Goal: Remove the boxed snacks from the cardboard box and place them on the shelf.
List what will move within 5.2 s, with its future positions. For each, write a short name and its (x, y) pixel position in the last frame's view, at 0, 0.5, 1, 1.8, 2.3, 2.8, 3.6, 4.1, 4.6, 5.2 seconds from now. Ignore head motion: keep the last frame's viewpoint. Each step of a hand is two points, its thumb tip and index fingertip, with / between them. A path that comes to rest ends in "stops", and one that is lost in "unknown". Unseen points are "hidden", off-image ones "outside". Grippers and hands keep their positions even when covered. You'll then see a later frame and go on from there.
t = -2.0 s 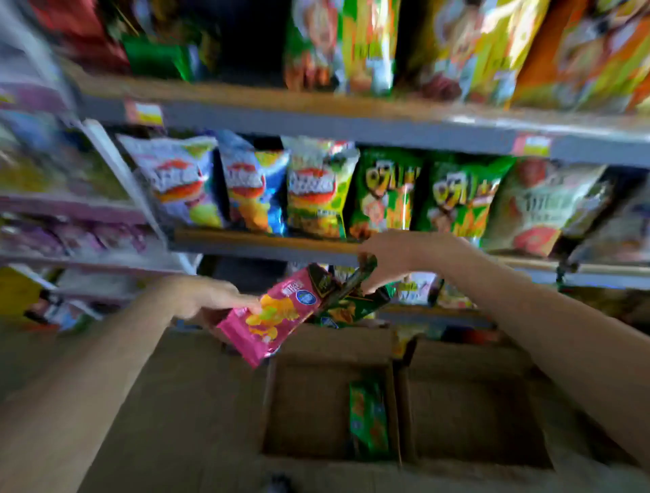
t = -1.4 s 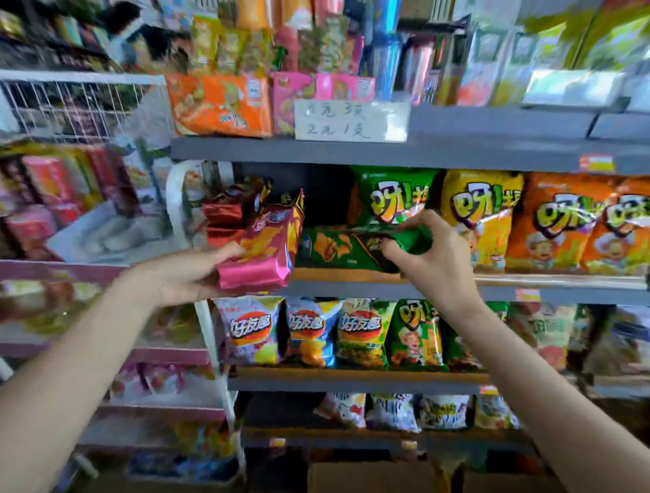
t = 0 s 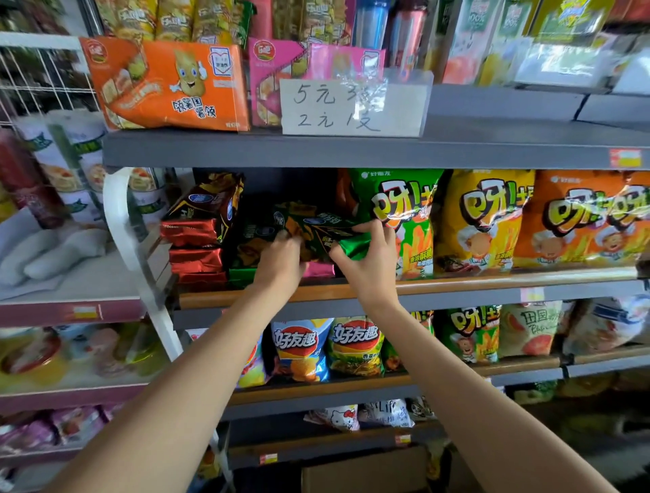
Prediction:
green snack pack: (323, 234) (265, 234) (258, 252) stops
green snack pack: outside outside outside outside outside outside outside (365, 391) (261, 245) (264, 218)
green snack pack: outside outside outside outside outside outside (479, 466) (463, 373) (341, 236) (316, 229)
left hand: (304, 258)/(299, 242) (245, 304)/(249, 284) (277, 315)/(288, 305) outside outside outside outside/(427, 492) unknown
right hand: (333, 247)/(352, 231) (256, 252)/(283, 236) (289, 255)/(298, 246) outside outside outside (492, 486)/(468, 436) (535, 434)/(456, 338) (363, 240)/(358, 243) (325, 231)/(320, 233)

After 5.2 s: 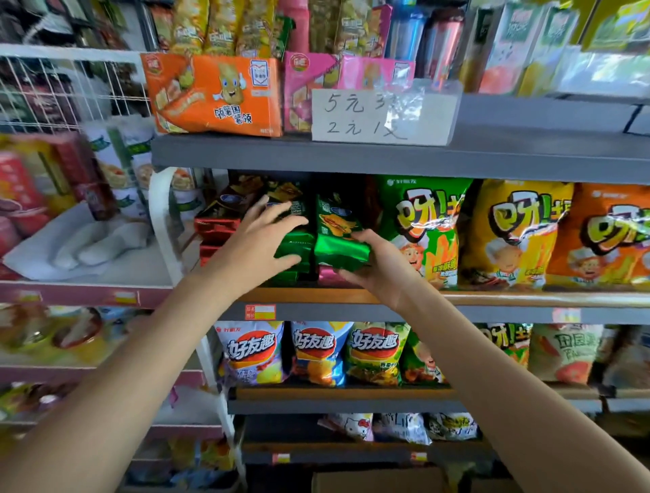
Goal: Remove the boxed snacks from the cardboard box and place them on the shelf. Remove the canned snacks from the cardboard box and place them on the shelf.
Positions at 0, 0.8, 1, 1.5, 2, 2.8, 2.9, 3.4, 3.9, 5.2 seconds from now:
green snack pack: (289, 219) (275, 206) (275, 206) hidden hidden hidden hidden hidden hidden hidden
green snack pack: (339, 232) (336, 235) (346, 243) (346, 243) hidden hidden hidden hidden hidden hidden
left hand: (303, 253)/(308, 209) (261, 266)/(288, 245) (306, 276)/(323, 256) (552, 415)/(573, 391) outside outside outside outside outside outside
right hand: (348, 234)/(342, 236) (338, 261)/(334, 225) (363, 257)/(363, 214) outside/(634, 386) outside outside outside outside outside outside

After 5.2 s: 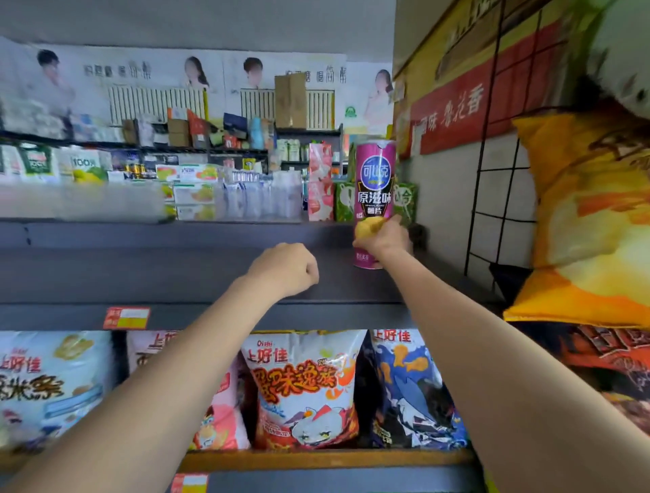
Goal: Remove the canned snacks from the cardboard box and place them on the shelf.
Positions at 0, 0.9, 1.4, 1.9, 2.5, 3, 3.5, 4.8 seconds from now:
dark blue Lay's can with yellow lid: outside outside outside (254, 471) (312, 208) (331, 204) stops
left hand: (304, 273)/(318, 285) outside outside outside (312, 243)/(312, 224) (339, 238)/(328, 224) (306, 337)/(331, 317) outside
right hand: (349, 242)/(387, 224) outside outside outside/(308, 463) (290, 258)/(326, 236) (354, 252)/(363, 237) (358, 312)/(360, 308) outside

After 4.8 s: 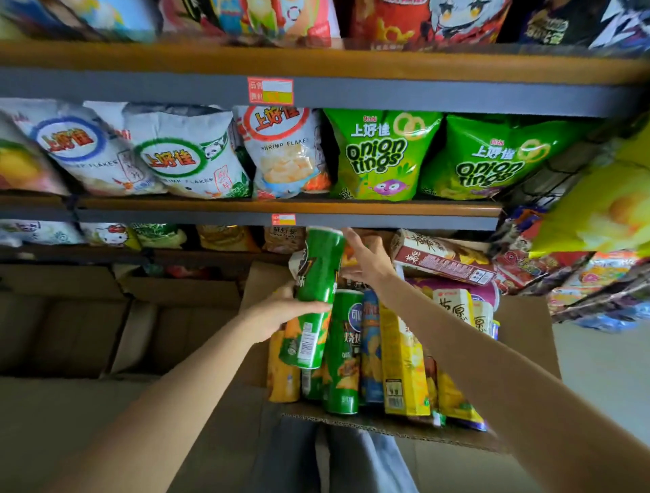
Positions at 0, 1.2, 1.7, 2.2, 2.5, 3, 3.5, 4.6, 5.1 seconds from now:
left hand: (333, 311)/(325, 290) outside unknown

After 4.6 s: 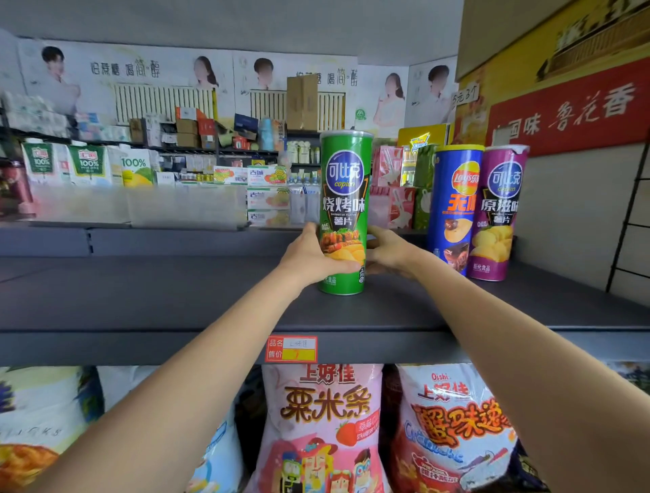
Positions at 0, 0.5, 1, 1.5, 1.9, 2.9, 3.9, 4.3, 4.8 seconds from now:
left hand: (361, 267)/(328, 232) (350, 262)/(342, 225) outside outside outside unknown
right hand: (350, 260)/(350, 239) (440, 242)/(428, 220) outside outside outside outside outside outside outside

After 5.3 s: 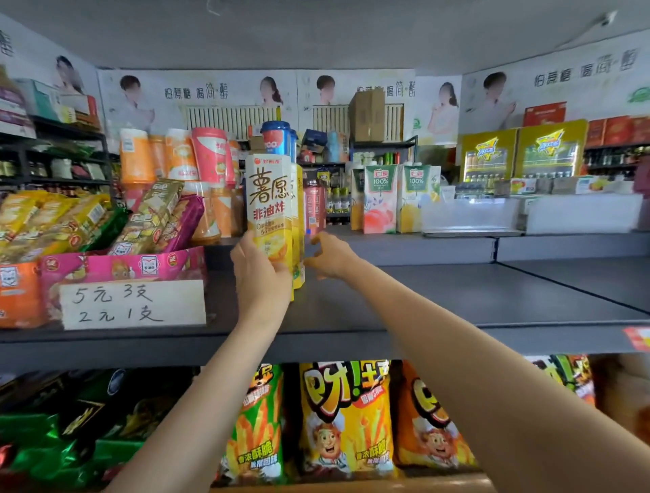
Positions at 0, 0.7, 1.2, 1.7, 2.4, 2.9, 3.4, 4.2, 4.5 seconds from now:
left hand: (275, 260)/(254, 227) outside outside outside outside outside outside outside outside
right hand: (304, 262)/(312, 245) outside outside outside outside outside outside outside outside

